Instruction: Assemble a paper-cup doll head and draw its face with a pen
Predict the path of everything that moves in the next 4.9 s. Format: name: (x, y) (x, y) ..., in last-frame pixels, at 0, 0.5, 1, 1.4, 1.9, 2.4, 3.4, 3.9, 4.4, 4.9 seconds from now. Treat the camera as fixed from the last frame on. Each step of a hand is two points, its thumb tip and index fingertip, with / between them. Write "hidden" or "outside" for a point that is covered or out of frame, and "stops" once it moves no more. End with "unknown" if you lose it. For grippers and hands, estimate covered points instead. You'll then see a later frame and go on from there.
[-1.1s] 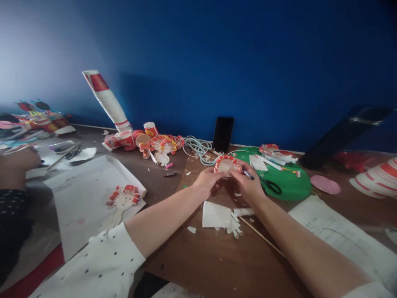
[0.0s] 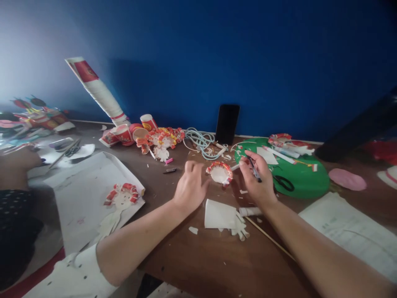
black marker pen: (254, 169) (252, 173) (238, 186) (235, 188) (233, 187) (233, 186) (243, 185) stops
left hand: (209, 179)/(204, 168) (218, 183)/(218, 183) (219, 187)/(221, 185) (220, 190)/(222, 186) (221, 192)/(223, 185) (221, 191)/(223, 184) (220, 189)/(222, 188) stops
right hand: (240, 161)/(245, 151) (239, 165)/(235, 155) (229, 181)/(228, 175) (230, 184)/(226, 179) (230, 184)/(225, 176) (229, 184)/(225, 176) (231, 176)/(232, 170) stops

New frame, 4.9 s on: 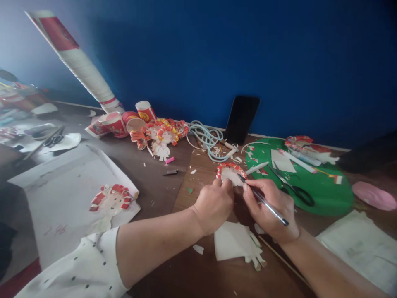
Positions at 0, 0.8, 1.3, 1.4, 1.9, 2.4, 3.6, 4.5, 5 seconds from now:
black marker pen: (263, 200) (270, 190) (265, 184) (264, 183) (259, 180) stops
right hand: (245, 188)/(248, 182) (248, 178)/(248, 171) (242, 173)/(243, 172) (241, 174)/(242, 174) (242, 175)/(241, 175) stops

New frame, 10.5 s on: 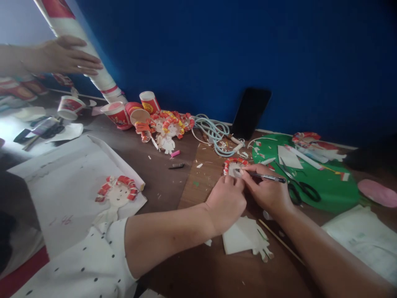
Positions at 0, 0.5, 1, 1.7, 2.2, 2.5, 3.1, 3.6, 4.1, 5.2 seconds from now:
black marker pen: (261, 175) (260, 176) (260, 176) (261, 176) (261, 176) (261, 176) (261, 176) (260, 175) (274, 176) (285, 182)
right hand: (243, 172)/(242, 171) (243, 172)/(241, 170) (243, 172)/(241, 170) (243, 172)/(241, 171) (243, 172)/(242, 171) (243, 172)/(242, 171) (243, 171)/(242, 170) (242, 171)/(241, 170) (251, 167)/(250, 164) (264, 168)/(261, 159)

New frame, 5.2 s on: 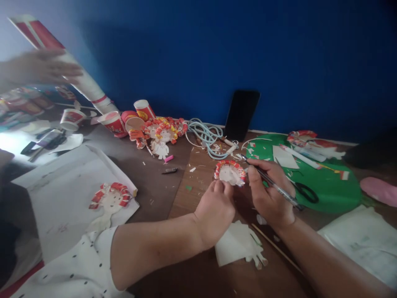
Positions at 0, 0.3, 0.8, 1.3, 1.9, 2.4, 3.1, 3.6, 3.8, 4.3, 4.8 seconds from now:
black marker pen: (273, 184) (273, 183) (268, 181) (256, 181) (257, 180) (265, 180) (263, 180) (258, 182) (256, 187) stops
left hand: (229, 202)/(227, 195) (231, 204)/(228, 192) (233, 203)/(231, 190) (234, 203)/(234, 186) (234, 203)/(232, 189) (233, 203)/(230, 191) (231, 201)/(230, 190) (232, 201)/(233, 184) stops
right hand: (252, 169)/(248, 161) (253, 170)/(250, 160) (244, 173)/(244, 168) (237, 177)/(238, 175) (238, 175)/(240, 175) (242, 173)/(244, 175) (241, 174)/(243, 176) (238, 177)/(239, 178) (237, 180)/(237, 179) stops

